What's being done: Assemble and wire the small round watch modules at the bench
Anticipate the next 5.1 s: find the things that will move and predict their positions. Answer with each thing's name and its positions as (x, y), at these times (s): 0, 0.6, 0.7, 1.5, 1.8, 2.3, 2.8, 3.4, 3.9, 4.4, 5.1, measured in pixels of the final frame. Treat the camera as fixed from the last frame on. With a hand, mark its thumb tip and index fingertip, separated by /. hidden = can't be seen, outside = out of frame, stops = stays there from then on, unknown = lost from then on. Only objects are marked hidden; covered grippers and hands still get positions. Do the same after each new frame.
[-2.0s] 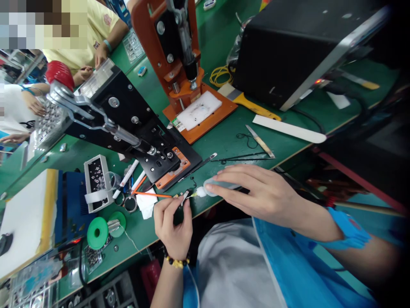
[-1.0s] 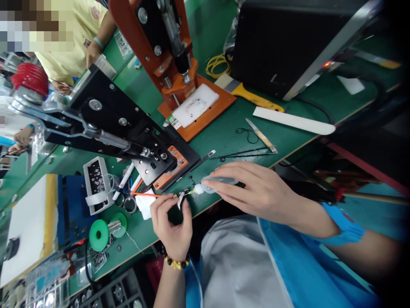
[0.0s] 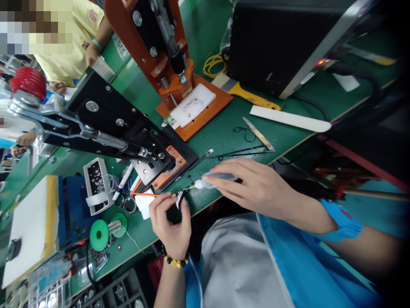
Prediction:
clear glue bottle with needle tip: (213, 181) (210, 191) (209, 193) (205, 197) (203, 199) (215, 181) (234, 130) (229, 119) (233, 123) stops
round watch module: (180, 199) (179, 198) (180, 197) (178, 197) (178, 198) (169, 203) (178, 204) (177, 209) (188, 217) (193, 198) (193, 195)
flat black tool with silver tip: hidden hidden hidden hidden hidden hidden hidden (141, 190) (141, 190) (144, 189) (164, 209)
left hand: (181, 200)/(176, 199) (181, 200)/(176, 198) (180, 200)/(176, 198) (179, 200)/(172, 195) (179, 200)/(164, 190) (168, 204)/(158, 191) (177, 206)/(166, 194) (175, 213)/(176, 211) (179, 220)/(187, 218) (145, 201)/(141, 195) (160, 220)/(156, 211)
right hand: (219, 182)/(205, 178) (219, 192)/(203, 189) (217, 194)/(201, 192) (213, 199)/(196, 195) (210, 204)/(192, 199) (220, 185)/(208, 176) (229, 139)/(238, 118) (236, 133)/(249, 100) (193, 226)/(196, 209) (203, 203)/(197, 203) (198, 199)/(188, 190)

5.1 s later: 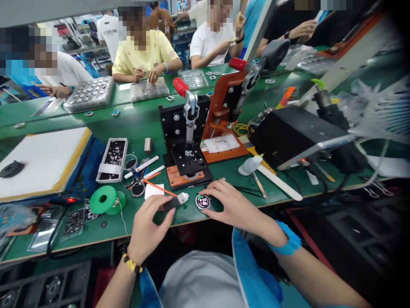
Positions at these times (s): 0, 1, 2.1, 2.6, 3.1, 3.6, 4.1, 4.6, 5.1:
round watch module: (203, 202) (206, 207) (205, 208) (204, 204) (207, 202) (209, 202) (196, 176) stops
flat black tool with silver tip: (175, 202) (191, 210) (191, 212) (187, 211) (188, 209) (188, 209) (175, 179) (167, 170) (166, 171)
left hand: (171, 208)/(174, 198) (187, 216)/(187, 209) (186, 217)/(187, 210) (185, 215)/(187, 210) (185, 214)/(189, 210) (185, 213)/(187, 206) (174, 184)/(173, 182) (169, 178)/(171, 177) (163, 177)/(164, 173)
right hand: (205, 208)/(200, 196) (214, 216)/(208, 199) (213, 215)/(205, 201) (209, 214)/(203, 197) (209, 211)/(201, 194) (216, 215)/(214, 199) (200, 189)/(200, 177) (195, 181)/(196, 175) (197, 180)/(199, 169)

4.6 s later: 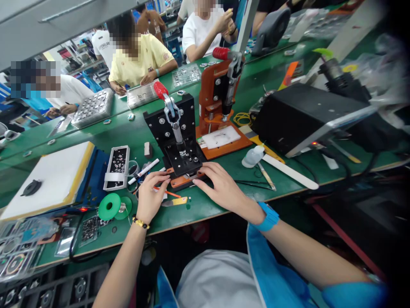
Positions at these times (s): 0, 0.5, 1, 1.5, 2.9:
red-handled lever of the black press: (160, 89) (160, 89) (160, 89) (160, 89) (194, 147)
right hand: (195, 181)/(195, 175) (196, 179)/(198, 168) (197, 177)/(197, 171) (208, 167)/(205, 154) (179, 135)/(186, 159)

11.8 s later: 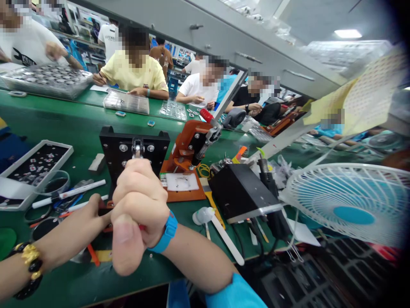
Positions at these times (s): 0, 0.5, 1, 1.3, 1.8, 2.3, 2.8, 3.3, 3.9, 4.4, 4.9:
round watch module: hidden hidden hidden (136, 213) (136, 212) (137, 210) (138, 251) (143, 258) (141, 272) (136, 263) (130, 248)
flat black tool with silver tip: hidden hidden (109, 210) (109, 208) (108, 208) (103, 220) (99, 277) (67, 300) (67, 236) (89, 223) (89, 223)
red-handled lever of the black press: (136, 218) (146, 206) (142, 205) (147, 75) (137, 110) stops
right hand: (101, 210)/(115, 220) (113, 210)/(128, 221) (106, 200)/(127, 228) (106, 30)/(123, 82) (141, 234)/(149, 219) (136, 220)/(136, 215) (133, 271)/(136, 247) (150, 280)/(141, 266) (148, 284)/(137, 264) (138, 275)/(130, 253) (134, 264)/(132, 248)

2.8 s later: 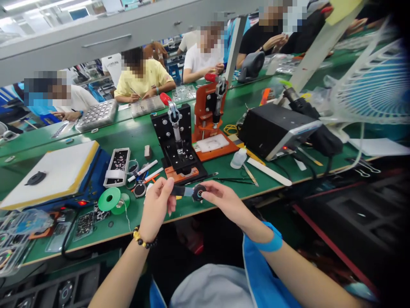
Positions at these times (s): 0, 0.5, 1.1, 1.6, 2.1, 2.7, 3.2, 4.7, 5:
round watch module: (199, 193) (204, 193) (205, 200) (200, 196) (193, 195) stops
flat black tool with silver tip: (182, 191) (173, 192) (154, 191) (162, 184) stops
left hand: (172, 179)/(172, 194) (172, 194)/(167, 187) (159, 186)/(154, 186) (205, 208)/(200, 186) (194, 201)/(194, 186) (194, 200)/(193, 190) (198, 202)/(195, 189) stops
right hand: (200, 193)/(196, 188) (212, 192)/(203, 192) (211, 193)/(200, 191) (203, 190)/(194, 187) (199, 196)/(194, 189) (201, 200)/(195, 189) stops

